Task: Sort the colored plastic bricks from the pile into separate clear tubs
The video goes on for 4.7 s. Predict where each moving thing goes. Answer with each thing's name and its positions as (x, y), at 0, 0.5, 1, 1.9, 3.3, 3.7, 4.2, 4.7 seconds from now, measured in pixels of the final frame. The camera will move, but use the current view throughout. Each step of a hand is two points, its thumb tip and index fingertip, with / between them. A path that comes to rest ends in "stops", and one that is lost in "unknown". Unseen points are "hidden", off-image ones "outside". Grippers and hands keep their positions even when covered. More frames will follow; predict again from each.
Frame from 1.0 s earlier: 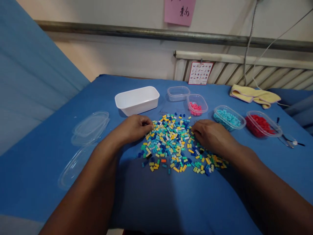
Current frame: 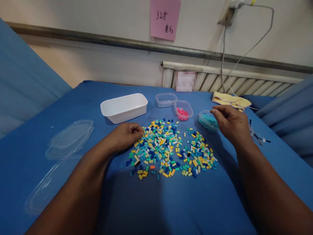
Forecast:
right hand: (211, 112)/(210, 110) (196, 123)/(193, 121) (179, 138)/(179, 141) (177, 137)/(168, 137) (180, 142)/(180, 143) (179, 143)/(179, 144) (193, 124)/(191, 123) (216, 114)/(214, 111)

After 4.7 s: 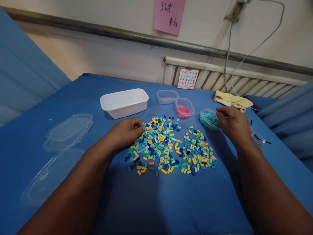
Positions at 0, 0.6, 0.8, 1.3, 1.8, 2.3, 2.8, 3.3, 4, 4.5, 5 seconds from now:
right hand: (217, 113)/(215, 110) (197, 121)/(192, 118) (183, 129)/(172, 124) (185, 132)/(176, 129) (185, 143)/(178, 145) (185, 141)/(180, 141) (183, 143)/(182, 143) (172, 160)/(169, 164) (173, 161)/(170, 165) (205, 120)/(203, 117) (219, 116)/(218, 114)

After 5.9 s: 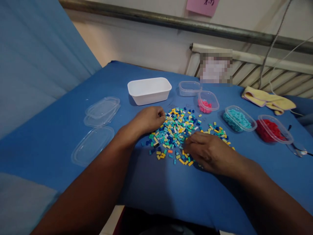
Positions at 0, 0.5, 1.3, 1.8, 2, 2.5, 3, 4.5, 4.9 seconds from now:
right hand: (189, 152)/(186, 157) (190, 155)/(187, 158) (183, 149)/(179, 150) (181, 155)/(175, 155) (182, 156)/(177, 157) (184, 158)/(178, 158) (182, 156)/(178, 157) (190, 140)/(191, 143) (249, 115)/(248, 116)

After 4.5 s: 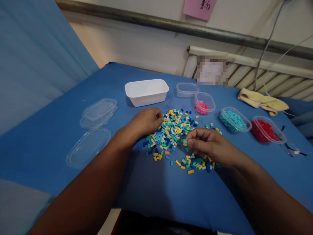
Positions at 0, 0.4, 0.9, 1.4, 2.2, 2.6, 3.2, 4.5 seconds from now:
pile of mixed colored bricks: (179, 140) (179, 140) (179, 140) (179, 140) (181, 141) (182, 140) (185, 137) (189, 136)
left hand: (161, 120)/(160, 122) (162, 118)/(160, 120) (162, 118)/(160, 120) (161, 119)/(160, 121) (179, 128)/(181, 119) (181, 129)/(179, 115) (181, 132)/(181, 118) (186, 142)/(184, 124)
right hand: (186, 141)/(188, 144) (243, 116)/(242, 117) (243, 120)/(239, 119) (203, 130)/(198, 128) (186, 150)/(176, 138) (188, 170)/(181, 142) (185, 181)/(181, 143) (193, 193)/(194, 153)

